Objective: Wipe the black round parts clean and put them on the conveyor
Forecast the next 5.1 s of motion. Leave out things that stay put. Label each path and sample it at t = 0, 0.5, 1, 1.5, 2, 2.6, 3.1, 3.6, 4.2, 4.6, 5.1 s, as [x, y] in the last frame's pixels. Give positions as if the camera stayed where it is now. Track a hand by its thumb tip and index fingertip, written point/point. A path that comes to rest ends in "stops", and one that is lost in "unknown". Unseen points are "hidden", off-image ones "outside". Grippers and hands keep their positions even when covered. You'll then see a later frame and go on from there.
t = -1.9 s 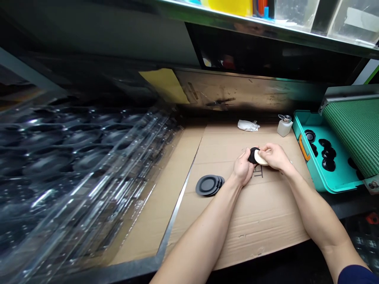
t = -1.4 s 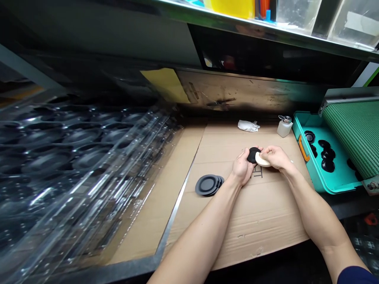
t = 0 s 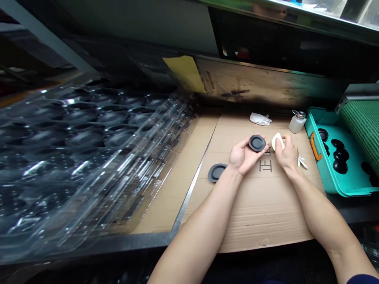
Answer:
black round part: [256, 143] [253, 141] [262, 151] [264, 154] [264, 154] [266, 155] [268, 156] [266, 156] [264, 155] [256, 150] [260, 152]
cream half-round sponge: [277, 141] [268, 154] [273, 158] stops
small white wiping cloth: [302, 162] [302, 162] [273, 141] [271, 149] [273, 151] [271, 151] [272, 152] [271, 152] [273, 151] [274, 145] [272, 147]
left hand: [251, 137]/[259, 134] [239, 132]/[259, 135] [260, 136]/[270, 143] [263, 137]/[270, 154] [263, 138]/[269, 151] [264, 138]/[271, 154] [264, 141]/[271, 156] [264, 142]/[270, 155] [258, 141]/[268, 149] [247, 143]/[262, 144] [252, 140]/[267, 146]
right hand: [278, 140]/[280, 138] [274, 145]/[277, 145] [274, 141]/[273, 142] [270, 148]/[269, 151] [271, 151]/[269, 152] [269, 149]/[268, 151] [269, 150]/[268, 152] [269, 152]/[268, 154] [271, 148]/[270, 150] [274, 137]/[275, 140] [269, 146]/[269, 147]

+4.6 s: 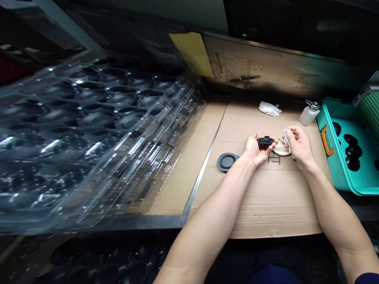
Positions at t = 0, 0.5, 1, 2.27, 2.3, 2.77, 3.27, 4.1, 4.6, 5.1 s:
black round part: [265, 141] [269, 143] [275, 147] [280, 143] [281, 143] [280, 144] [228, 155] hidden hidden hidden
stack of black round parts: [227, 163] [227, 163] [227, 163] [227, 163] [227, 163] [227, 163] [227, 163] [234, 167] [259, 278] hidden
small white wiping cloth: [287, 137] [284, 139] [275, 139] [297, 137] [297, 137] [297, 137] [296, 136] [306, 144] stops
left hand: [256, 133]/[272, 136] [261, 131]/[277, 138] [269, 129]/[277, 143] [296, 151]/[277, 119] [296, 151]/[277, 119] [297, 151]/[280, 124] [234, 141]/[227, 147] [244, 178]/[246, 158] outside/[281, 257] [276, 260]/[275, 242]
right hand: [286, 129]/[286, 132] [280, 138]/[279, 139] [278, 143]/[277, 144] [296, 135]/[295, 136] [295, 136]/[294, 136] [295, 136]/[294, 136] [295, 136]/[294, 136] outside/[375, 246] [372, 217]/[367, 218] outside

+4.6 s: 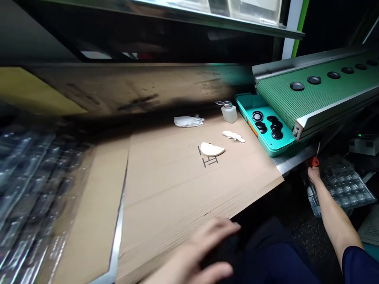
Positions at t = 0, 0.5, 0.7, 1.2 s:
orange-handled screwdriver: [315, 161] [287, 228] [276, 238] [261, 245]
left hand: [224, 262]/[234, 226] [258, 238]/[255, 227] [257, 236]/[253, 227] [231, 217]/[235, 217]
right hand: [307, 161]/[307, 164] [284, 238]/[285, 237] [274, 245]/[277, 243] [261, 250]/[273, 248]

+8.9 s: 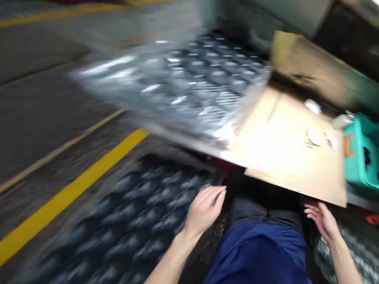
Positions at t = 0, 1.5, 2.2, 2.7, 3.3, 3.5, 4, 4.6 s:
cream half-round sponge: hidden hidden [321, 128] [324, 128] [311, 136] [317, 132] [322, 137] [328, 132]
black round part: hidden [360, 137] [310, 132] [313, 132] [313, 133] [310, 132] [309, 129] [313, 133]
left hand: [227, 192]/[232, 188] [367, 137]/[364, 132] [310, 126]/[317, 128] [310, 126]/[317, 128] [310, 128]/[317, 129] [310, 128]/[317, 130] [306, 122]/[315, 125] [310, 126]/[319, 127]

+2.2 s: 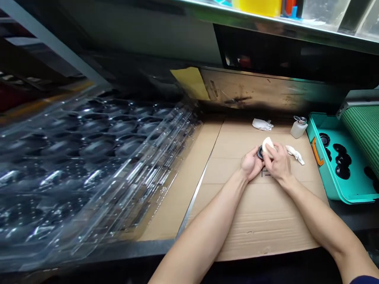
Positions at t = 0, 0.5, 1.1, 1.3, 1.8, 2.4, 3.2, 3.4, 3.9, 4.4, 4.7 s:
cream half-round sponge: [267, 145] [271, 144] [261, 160] [266, 152] [278, 153] [274, 149] [287, 173] stops
small white wiping cloth: [295, 154] [295, 154] [295, 154] [295, 154] [295, 154] [295, 154] [290, 148] [291, 149] [306, 123] [306, 119] [306, 119]
black round part: [261, 152] [263, 151] [265, 153] [261, 153] [258, 150] [263, 153] [249, 151] [251, 152] [271, 162] [271, 161] [270, 159]
left hand: [257, 145]/[266, 145] [259, 146]/[266, 145] [259, 148]/[268, 146] [259, 148]/[267, 147] [251, 144]/[263, 143] [257, 146]/[267, 144] [238, 140]/[255, 148] [240, 139]/[256, 148] [266, 146]/[277, 156] [264, 145]/[276, 153] [261, 143]/[273, 150]
right hand: [262, 159]/[260, 150] [265, 157]/[264, 149] [264, 159]/[262, 151] [264, 159]/[262, 153] [276, 156]/[280, 144] [274, 149]/[276, 145] [287, 150]/[287, 147] [290, 149]/[290, 150] [307, 121]/[306, 121] [308, 119]/[305, 120] [309, 117]/[307, 118]

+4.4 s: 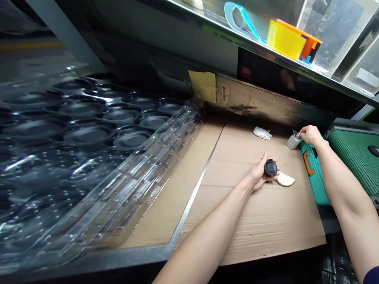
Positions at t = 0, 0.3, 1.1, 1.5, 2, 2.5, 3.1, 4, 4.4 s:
small white wiping cloth: [300, 134] [300, 134] [274, 163] [272, 163] [273, 164] [276, 166] [277, 165] [287, 156] [275, 164]
black round part: [271, 167] [269, 166] [267, 167] [268, 169] [269, 170] [270, 171] [269, 170] [259, 161] [267, 167]
left hand: [266, 152]/[275, 161] [263, 151]/[273, 157] [265, 152]/[271, 168] [268, 155]/[272, 172] [269, 156]/[273, 173] [270, 156]/[274, 174] [266, 156]/[272, 169] [255, 155]/[266, 157] [265, 156]/[273, 165]
right hand: [302, 135]/[299, 135] [303, 133]/[301, 134] [271, 162]/[269, 162] [270, 164]/[269, 165] [271, 165]/[270, 167] [272, 166]/[271, 167] [274, 164]/[272, 165] [284, 155]/[283, 157] [271, 163]/[269, 163]

